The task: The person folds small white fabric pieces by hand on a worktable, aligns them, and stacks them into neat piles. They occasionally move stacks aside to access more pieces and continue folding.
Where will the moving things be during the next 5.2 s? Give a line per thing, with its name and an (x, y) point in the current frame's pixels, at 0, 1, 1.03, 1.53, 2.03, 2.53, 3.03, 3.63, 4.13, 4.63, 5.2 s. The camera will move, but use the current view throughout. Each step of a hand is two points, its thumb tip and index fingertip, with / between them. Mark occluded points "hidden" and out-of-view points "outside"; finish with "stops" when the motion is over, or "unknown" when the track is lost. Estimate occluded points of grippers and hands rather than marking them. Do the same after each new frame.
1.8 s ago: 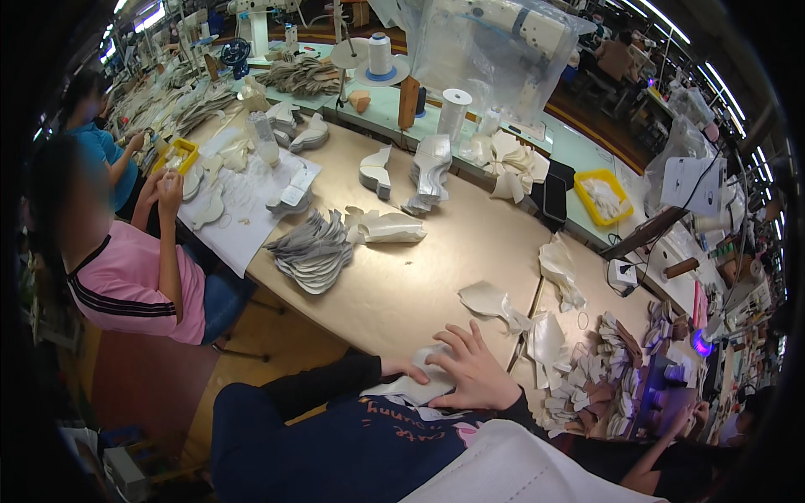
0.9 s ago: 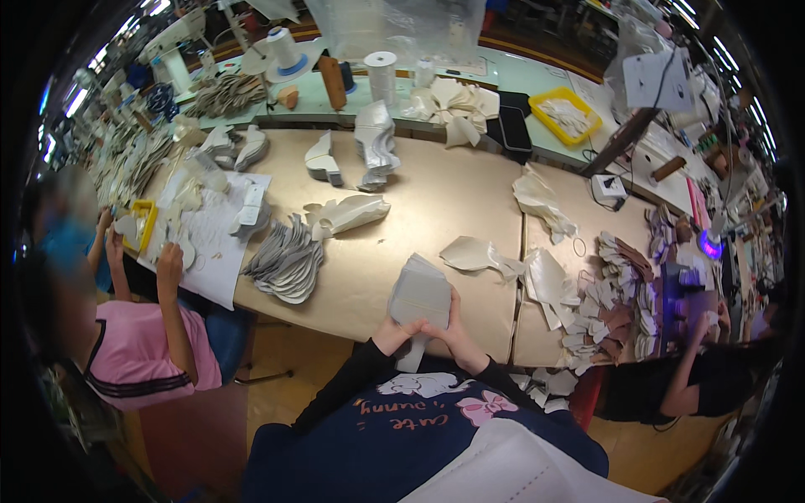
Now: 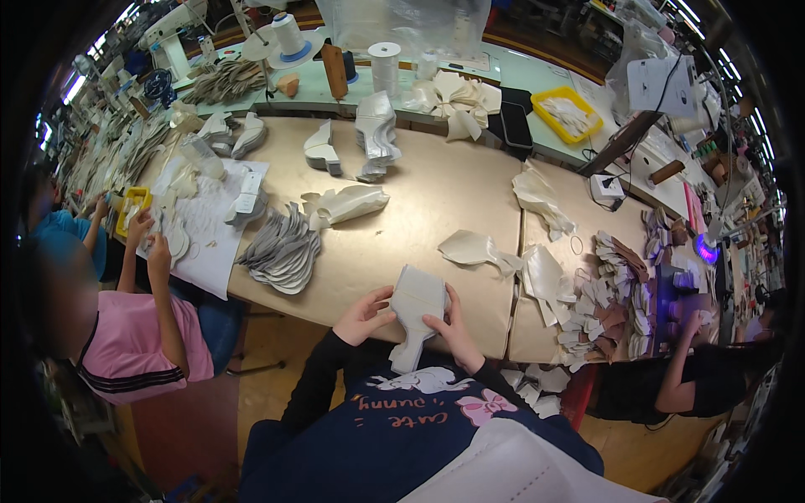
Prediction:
squared stack of pale grey fabric pieces: (416, 308) (546, 439) (546, 444) (506, 463) (486, 452) (490, 444) stops
fanned bundle of white fabric pieces: hidden hidden hidden (519, 437) (519, 437) (519, 437) (515, 436) (517, 435) (528, 444) (597, 448) (409, 296)
thin rubber band: hidden hidden hidden hidden hidden hidden hidden hidden hidden (577, 446) (401, 334)
left hand: (393, 317)/(391, 285) (407, 341)/(424, 328) (409, 342)/(425, 329) (432, 329)/(441, 318) (453, 335)/(456, 324) (447, 335)/(451, 324) (438, 340)/(442, 329) (440, 344)/(445, 335) (450, 348)/(454, 338) (476, 354)/(483, 341) (399, 301)/(411, 292)
right hand: (425, 316)/(445, 283) (540, 439)/(540, 420) (540, 446)/(540, 427) (499, 469)/(494, 468) (474, 462)/(473, 461) (499, 434)/(492, 437) (493, 430)/(487, 436) (503, 430)/(494, 435) (523, 444)/(514, 437) (587, 448)/(586, 441) (442, 352)/(447, 329)

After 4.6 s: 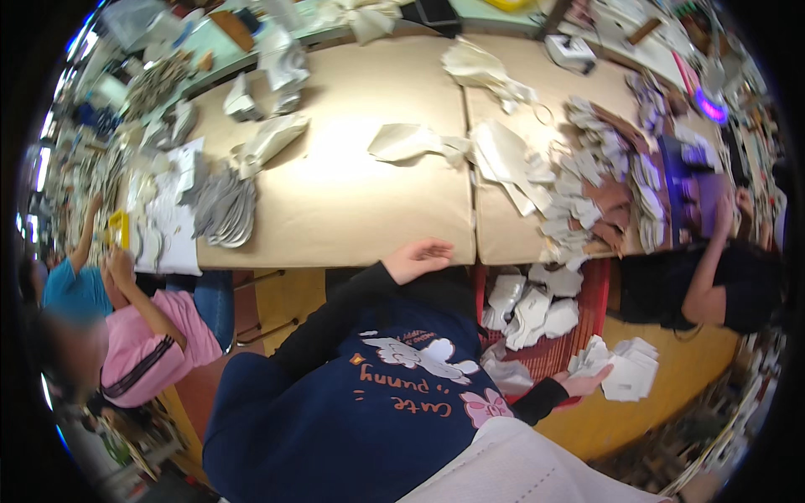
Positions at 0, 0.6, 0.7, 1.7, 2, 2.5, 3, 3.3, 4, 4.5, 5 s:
fanned bundle of white fabric pieces: (619, 366) (336, 212) (308, 205) (319, 199) (318, 199) (309, 200) (300, 199) (315, 209) (331, 191) (310, 196) (312, 197)
tall banded stack of grey-white fabric pieces: (284, 69) (284, 69) (284, 69) (285, 63) (309, 54) (585, 262) (556, 368) (543, 355) hidden hidden hidden
thin rubber band: (597, 362) (356, 257) (339, 237) (358, 226) (358, 227) hidden hidden hidden (345, 240) (342, 239) (347, 233)
left hand: (445, 264)/(454, 247) (340, 222)/(360, 209) (318, 215)/(335, 205) (330, 212)/(339, 198) (329, 213)/(335, 198) (294, 208)/(313, 199) (270, 197)/(287, 189) (279, 218)/(312, 206) (321, 207)/(345, 196) (320, 204)/(339, 195) (330, 197)/(336, 180)
right hand: (609, 366)/(609, 356) (395, 267)/(398, 241) (374, 202)/(370, 178) (282, 58)/(291, 63) (323, 39)/(323, 53) (579, 295)/(582, 268) (557, 374)/(552, 367) (550, 360)/(547, 358) (368, 250)/(359, 234) (353, 232)/(347, 227) (358, 227)/(356, 223)

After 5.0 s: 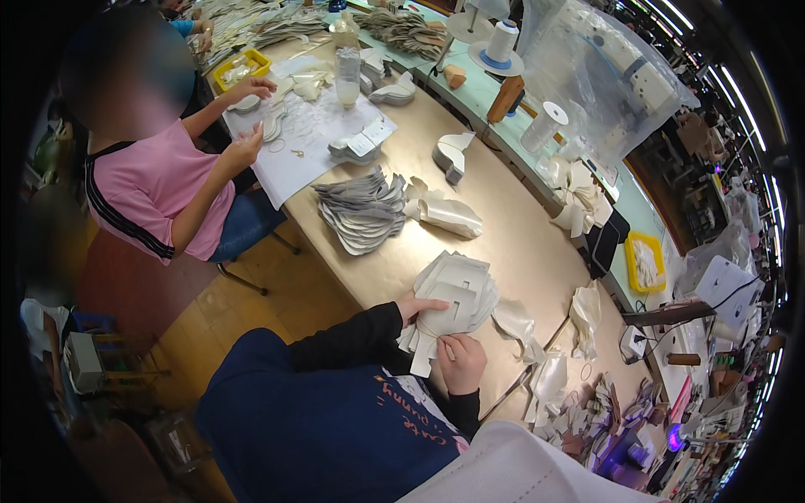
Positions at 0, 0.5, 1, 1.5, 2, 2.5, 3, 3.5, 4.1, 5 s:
fanned bundle of white fabric pieces: (448, 299) (450, 282) (445, 263) (416, 242) (453, 291) (422, 286) (433, 303) (421, 278) (446, 320) (433, 320)
thin rubber band: (429, 334) (439, 335) (423, 357) (431, 355) (489, 362) (535, 365) (560, 382) (580, 396) (575, 388) hidden
left hand: (447, 304)/(452, 289) (421, 275)/(433, 279) (423, 269)/(430, 265) (397, 239)/(407, 239) (411, 276)/(433, 270) (373, 267)/(406, 268) (386, 281)/(426, 287) (380, 260)/(409, 257) (401, 289)/(422, 292) (408, 306)/(417, 301)
right hand: (442, 342)/(445, 339) (441, 366)/(441, 365) (412, 386)/(407, 383) (429, 397)/(427, 392) (446, 368)/(446, 360) (516, 368)/(516, 362) (458, 373)/(459, 359) (561, 399)/(561, 393) (497, 358)/(522, 334) (479, 357)/(512, 347)

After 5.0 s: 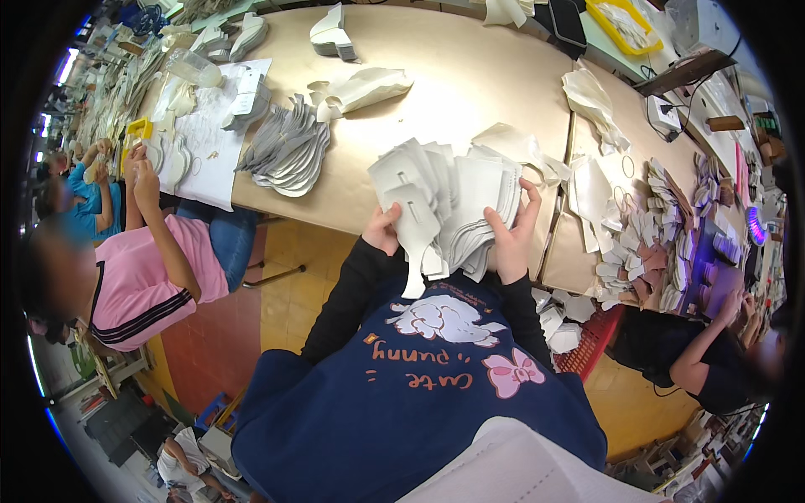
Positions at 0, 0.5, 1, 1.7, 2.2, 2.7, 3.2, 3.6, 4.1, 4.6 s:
fanned bundle of white fabric pieces: (415, 201) (378, 188) (411, 211) (406, 205) (352, 187) (397, 24) (415, 26) stops
stack of white and grey fabric pieces: (484, 204) (483, 218) (492, 193) (476, 207) (485, 220) (482, 217) (479, 216) (467, 212) (459, 181) (405, 179)
left hand: (390, 201)/(403, 188) (342, 196)/(371, 180) (375, 207)/(405, 197) (383, 203)/(399, 193) (346, 185)/(330, 162) (376, 17)/(389, 15) (426, 55)/(425, 45) (460, 222)/(429, 177) (432, 199)/(453, 155) (433, 191)/(446, 166)
right hand: (490, 210)/(522, 179) (503, 209)/(518, 176) (455, 212)/(453, 185) (493, 216)/(497, 190) (512, 219)/(527, 199) (501, 215)/(520, 195) (499, 223)/(515, 198) (468, 222)/(503, 172) (516, 223)/(550, 169) (451, 214)/(472, 167)

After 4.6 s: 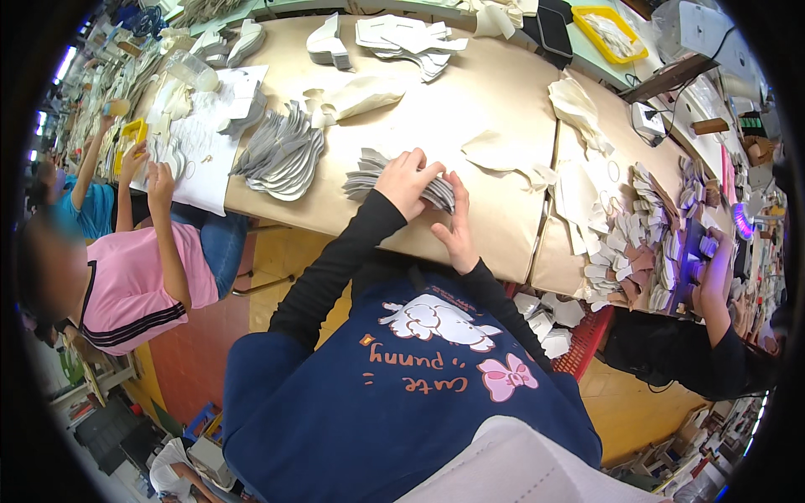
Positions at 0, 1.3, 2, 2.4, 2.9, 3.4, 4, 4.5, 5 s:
stack of white and grey fabric pieces: (396, 185) (467, 214) (434, 196) (393, 163) (333, 184) (336, 205) (428, 206) (427, 204) (464, 225)
small stack of white fabric pieces: hidden hidden hidden (452, 235) (485, 174) (491, 91) stops
left hand: (424, 197)/(437, 171) (432, 181)/(448, 188) (411, 186)/(402, 174) (345, 170)/(353, 159) (304, 175)/(310, 163) (320, 191)/(310, 173) (453, 195)/(455, 167) (421, 208)/(411, 175) (471, 209)/(482, 195)
right hand: (442, 218)/(461, 173) (488, 219)/(481, 189) (444, 241)/(460, 221) (467, 248)/(466, 235) (491, 164)/(494, 142) (522, 86)/(517, 82) outside (602, 496)/outside (598, 502)/outside

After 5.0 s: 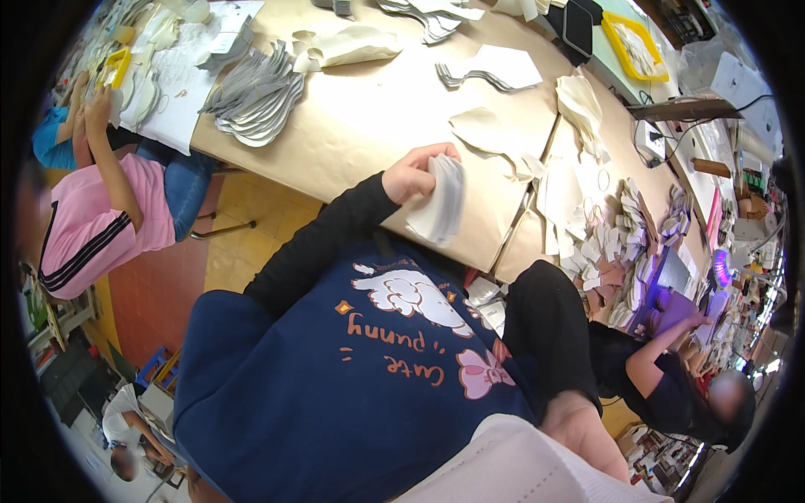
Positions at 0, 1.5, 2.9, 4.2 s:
stack of white and grey fabric pieces: (436, 201) (415, 136) (402, 116) (402, 116)
single cream fabric piece: hidden (546, 194) (550, 209) (478, 227)
left hand: (448, 186)/(463, 174) (386, 119)/(376, 107) (518, 209)/(547, 198) (449, 215)/(456, 210)
right hand: outside (559, 198)/(563, 191) (564, 208)/(563, 198) (497, 223)/(502, 216)

